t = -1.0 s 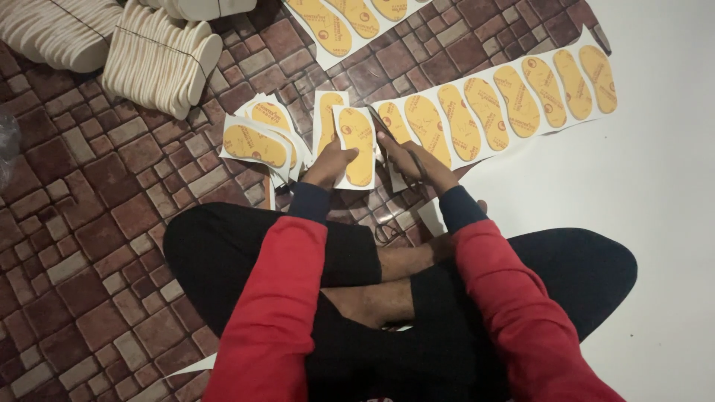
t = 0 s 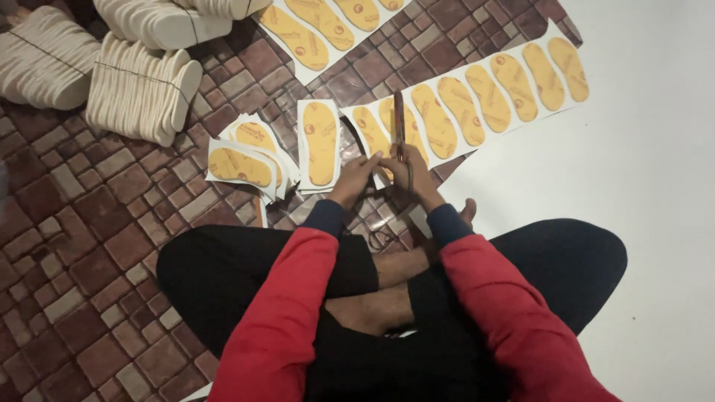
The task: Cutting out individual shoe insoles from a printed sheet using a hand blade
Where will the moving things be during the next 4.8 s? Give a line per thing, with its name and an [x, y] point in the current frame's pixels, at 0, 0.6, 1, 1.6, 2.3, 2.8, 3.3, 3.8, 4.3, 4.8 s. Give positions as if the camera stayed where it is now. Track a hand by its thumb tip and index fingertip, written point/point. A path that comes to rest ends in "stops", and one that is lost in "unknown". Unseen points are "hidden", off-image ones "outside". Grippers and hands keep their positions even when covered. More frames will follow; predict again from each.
scissors: [401, 147] [370, 211] [375, 187] [385, 182] [389, 170] [393, 162] [387, 154] [380, 150] [379, 149] [385, 152]
white sheet strip with a row of yellow insoles: [471, 103] [449, 99] [450, 99] [449, 101] [446, 103] [447, 104] [446, 106] [445, 109] [452, 113] [466, 109]
yellow insole on white backing: [373, 138] [350, 120] [350, 120] [349, 123] [346, 127] [344, 129] [346, 134] [346, 141] [352, 147] [357, 153]
left hand: [382, 150]/[379, 169] [342, 139]/[344, 145] [354, 137]/[353, 143] [350, 141]/[344, 140] [342, 141]/[336, 140] [353, 144]/[347, 144] [352, 148]/[348, 144] [355, 155]/[350, 152] [357, 159]/[353, 156] [359, 167]/[356, 170]
right hand: [377, 160]/[390, 156] [365, 181]/[353, 211] [370, 166]/[352, 195] [375, 166]/[375, 199] [373, 162]/[377, 189] [372, 153]/[381, 183] [365, 154]/[379, 182] [347, 146]/[365, 182] [358, 147]/[373, 185] [355, 144]/[370, 178]

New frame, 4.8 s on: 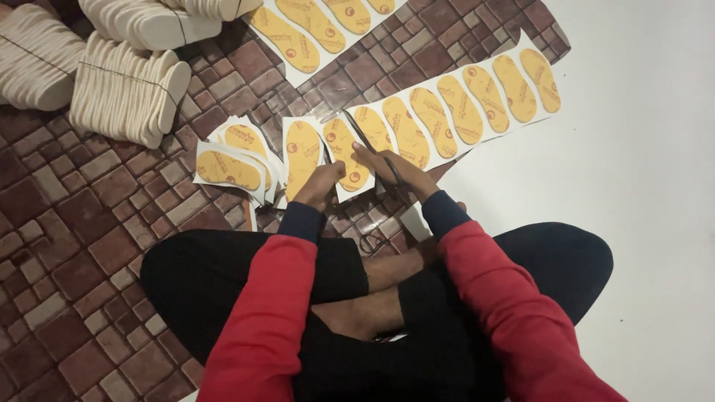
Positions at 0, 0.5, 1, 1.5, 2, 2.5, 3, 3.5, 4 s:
scissors: [373, 153] [377, 140] [376, 145] [379, 151] [368, 191] [374, 182] [372, 176] [371, 170] [372, 166]
white sheet strip with a row of yellow insoles: [452, 113] [452, 113] [452, 113] [427, 110] [421, 106] [420, 108] [421, 112] stops
yellow insole on white backing: [346, 154] [341, 146] [314, 141] [306, 136] stops
left hand: [348, 168]/[346, 172] [341, 163]/[336, 171] [339, 162]/[320, 140] [347, 149]/[339, 149] [343, 144]/[331, 143] [342, 147]/[333, 147] [346, 153]/[333, 151] [347, 155]/[337, 154] [349, 156]/[338, 155]
right hand: [343, 144]/[358, 179] [356, 136]/[368, 168] [379, 166]/[387, 165] [354, 167]/[368, 185] [358, 181]/[354, 221] [358, 178]/[365, 212] [343, 162]/[352, 195] [341, 155]/[349, 181] [346, 148]/[352, 180]

